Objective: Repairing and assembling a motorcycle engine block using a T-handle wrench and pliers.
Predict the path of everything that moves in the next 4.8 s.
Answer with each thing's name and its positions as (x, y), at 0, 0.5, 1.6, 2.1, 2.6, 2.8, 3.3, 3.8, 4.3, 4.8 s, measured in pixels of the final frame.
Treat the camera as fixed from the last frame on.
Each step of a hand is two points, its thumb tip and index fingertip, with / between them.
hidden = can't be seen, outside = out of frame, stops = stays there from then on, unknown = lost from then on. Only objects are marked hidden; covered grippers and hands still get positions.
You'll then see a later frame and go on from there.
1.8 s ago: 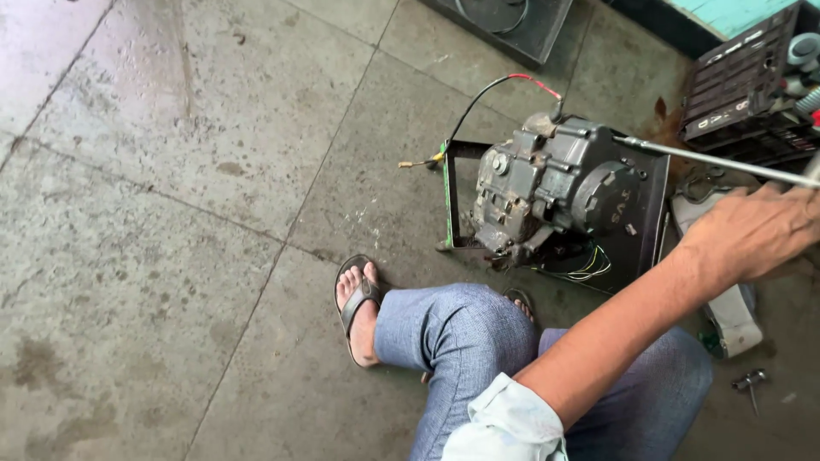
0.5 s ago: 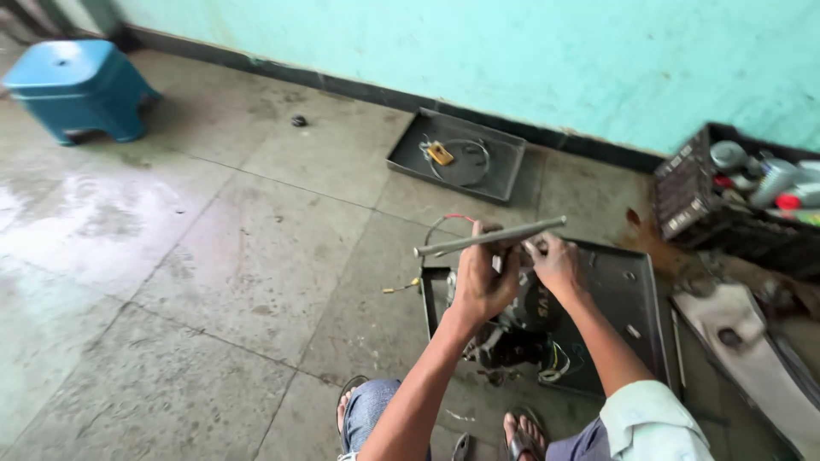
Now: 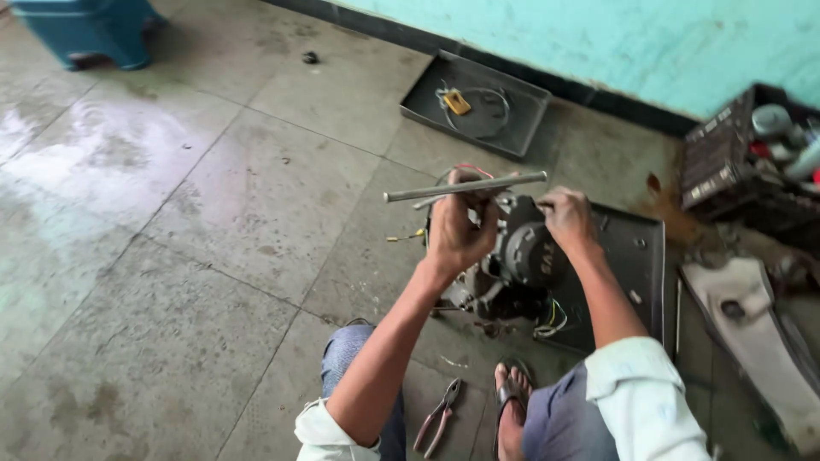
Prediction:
steel T-handle socket wrench: (461, 191) (472, 193) (467, 189) (469, 190) (469, 191) (470, 191) (470, 193) (464, 199) (497, 211) (562, 217)
small steel engine bolt: hidden hidden hidden hidden hidden hidden (549, 196) (618, 343) hidden hidden
left hand: (491, 200)/(482, 183) (496, 206)/(488, 186) (491, 201)/(484, 183) (492, 204)/(488, 182) (493, 204)/(491, 180) (492, 204)/(489, 181) (493, 206)/(492, 181) (494, 214)/(491, 187) (515, 234)/(517, 210) (544, 245)/(544, 220)
right hand: (544, 203)/(541, 197) (535, 196)/(540, 196) (540, 202)/(529, 198) (534, 203)/(528, 198) (530, 201)/(532, 197) (533, 202)/(528, 198) (554, 191)/(556, 189) (626, 330)/(623, 332) (672, 244)/(676, 239) (566, 241)/(572, 206)

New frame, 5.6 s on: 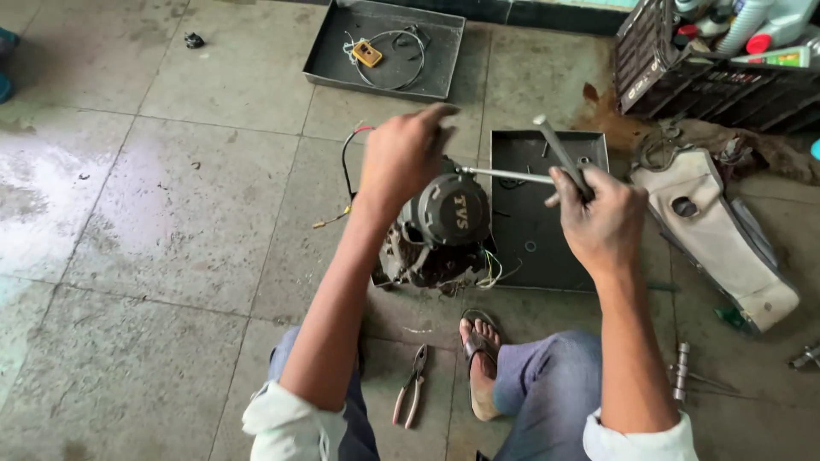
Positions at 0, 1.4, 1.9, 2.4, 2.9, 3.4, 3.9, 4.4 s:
steel T-handle socket wrench: (538, 178) (548, 179) (538, 182) (549, 177) (558, 177) (558, 173) (549, 170) (547, 183)
left hand: (454, 137)/(456, 115) (408, 132)/(409, 105) (416, 144)/(422, 102) (529, 195)/(537, 165) (536, 191)/(537, 182) (536, 188)/(538, 178) (527, 185)/(530, 174) (531, 186)/(531, 180)
right hand: (551, 174)/(556, 185) (571, 168)/(569, 175) (564, 187)/(559, 167) (576, 158)/(582, 93) (601, 225)/(618, 227) (622, 228)/(624, 223) (625, 204)/(626, 175) (601, 203)/(608, 163)

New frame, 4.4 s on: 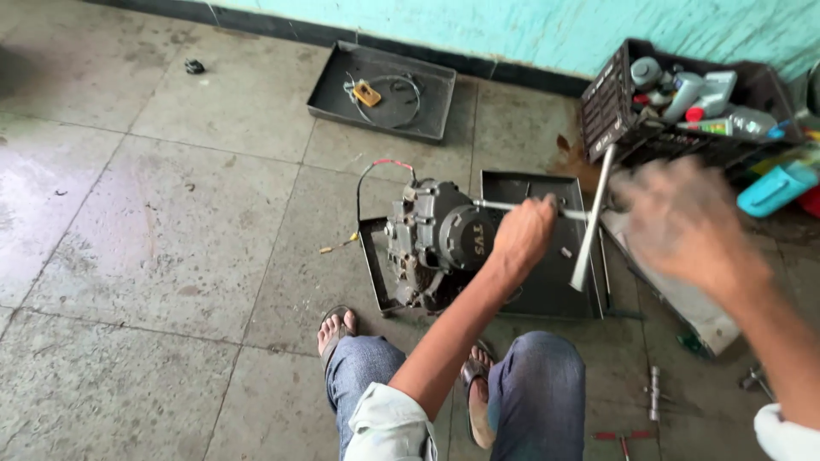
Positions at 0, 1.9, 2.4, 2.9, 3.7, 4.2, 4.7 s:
steel T-handle socket wrench: (561, 213) (546, 183) (546, 206) (552, 209) (554, 200) (556, 202) (553, 164)
left hand: (546, 216)/(546, 210) (513, 214)/(520, 176) (531, 220)/(535, 206) (551, 213)/(550, 203) (554, 211)/(556, 196) (563, 213)/(564, 201) (550, 184)/(554, 157)

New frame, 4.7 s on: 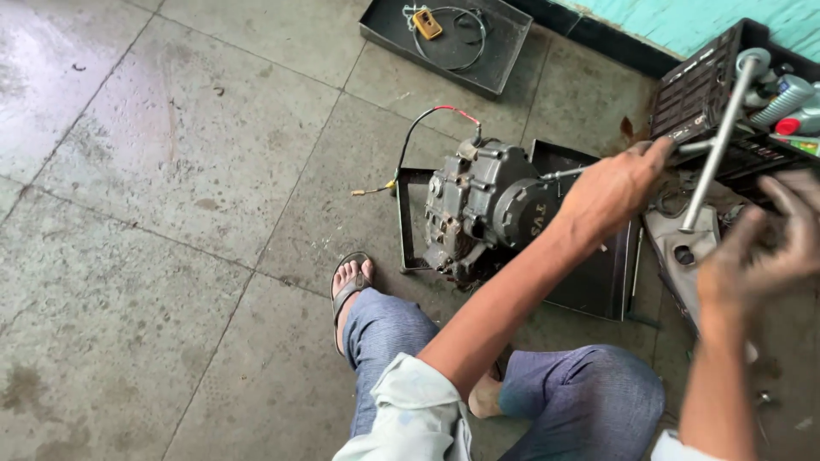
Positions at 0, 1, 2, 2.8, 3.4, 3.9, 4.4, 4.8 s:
steel T-handle socket wrench: (656, 154) (627, 122) (656, 212) (622, 202) (629, 207) (629, 202) (649, 214) (644, 209)
left hand: (645, 174)/(659, 146) (613, 137)/(615, 110) (647, 220)/(647, 208) (634, 214)/(639, 200) (625, 211)/(627, 205) (628, 213)/(636, 203) (639, 222)/(648, 209) (637, 219)/(652, 199)
right hand: (732, 215)/(732, 195) (529, 172)/(546, 151) (699, 218)/(696, 221) (699, 223)/(698, 194) (711, 234)/(703, 250) (736, 211)/(761, 204) (729, 207)/(702, 217) (730, 177)/(726, 155)

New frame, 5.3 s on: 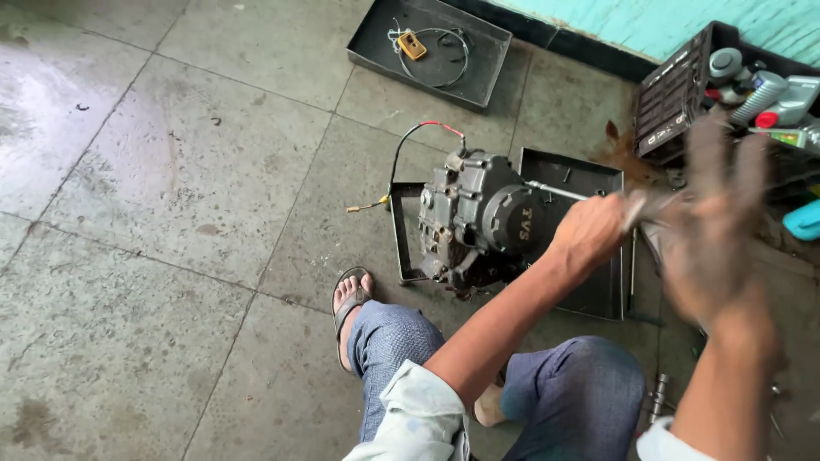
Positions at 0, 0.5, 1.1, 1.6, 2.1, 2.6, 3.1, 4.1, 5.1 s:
steel T-handle socket wrench: (612, 205) (623, 201) (613, 151) (542, 134) (534, 143) (570, 170) (672, 360) (616, 309) (634, 251)
left hand: (629, 215)/(630, 204) (626, 209)/(628, 198) (612, 169)/(623, 150) (553, 141)/(572, 109) (554, 144)/(564, 119) (576, 175)/(596, 160) (651, 358)/(672, 344) (605, 323)/(613, 304) (619, 292)/(637, 241)
right hand: (657, 206)/(706, 139) (655, 226)/(695, 174) (560, 160)/(561, 152) (533, 184)/(536, 177) (606, 264)/(607, 260) (714, 200)/(691, 192) (712, 400)/(717, 400) (641, 336)/(640, 326) (658, 261)/(659, 259)

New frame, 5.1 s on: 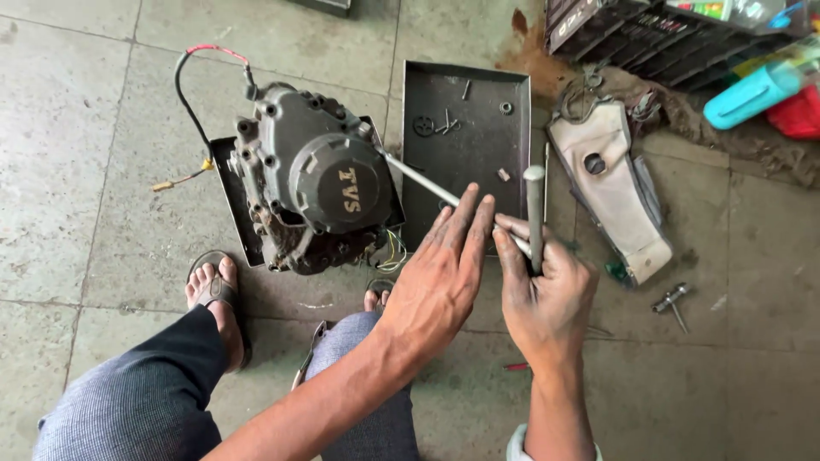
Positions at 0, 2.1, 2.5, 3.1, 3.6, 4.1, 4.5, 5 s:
steel T-handle socket wrench: (477, 214) (505, 230) (484, 215) (464, 201) (502, 181) (479, 184) (478, 194) (471, 174)
left hand: (465, 270)/(481, 199) (324, 357)/(348, 327) (462, 228)/(480, 179) (442, 215)/(468, 159) (474, 177)/(477, 159) (449, 251)/(491, 204) (465, 275)/(463, 232) (570, 202)/(553, 194)
right hand: (501, 231)/(507, 224) (547, 268)/(518, 241) (550, 267)/(504, 216) (523, 248)/(497, 222) (506, 199)/(510, 185) (491, 176)/(493, 172) (497, 175)/(486, 165) (486, 185)/(498, 173)

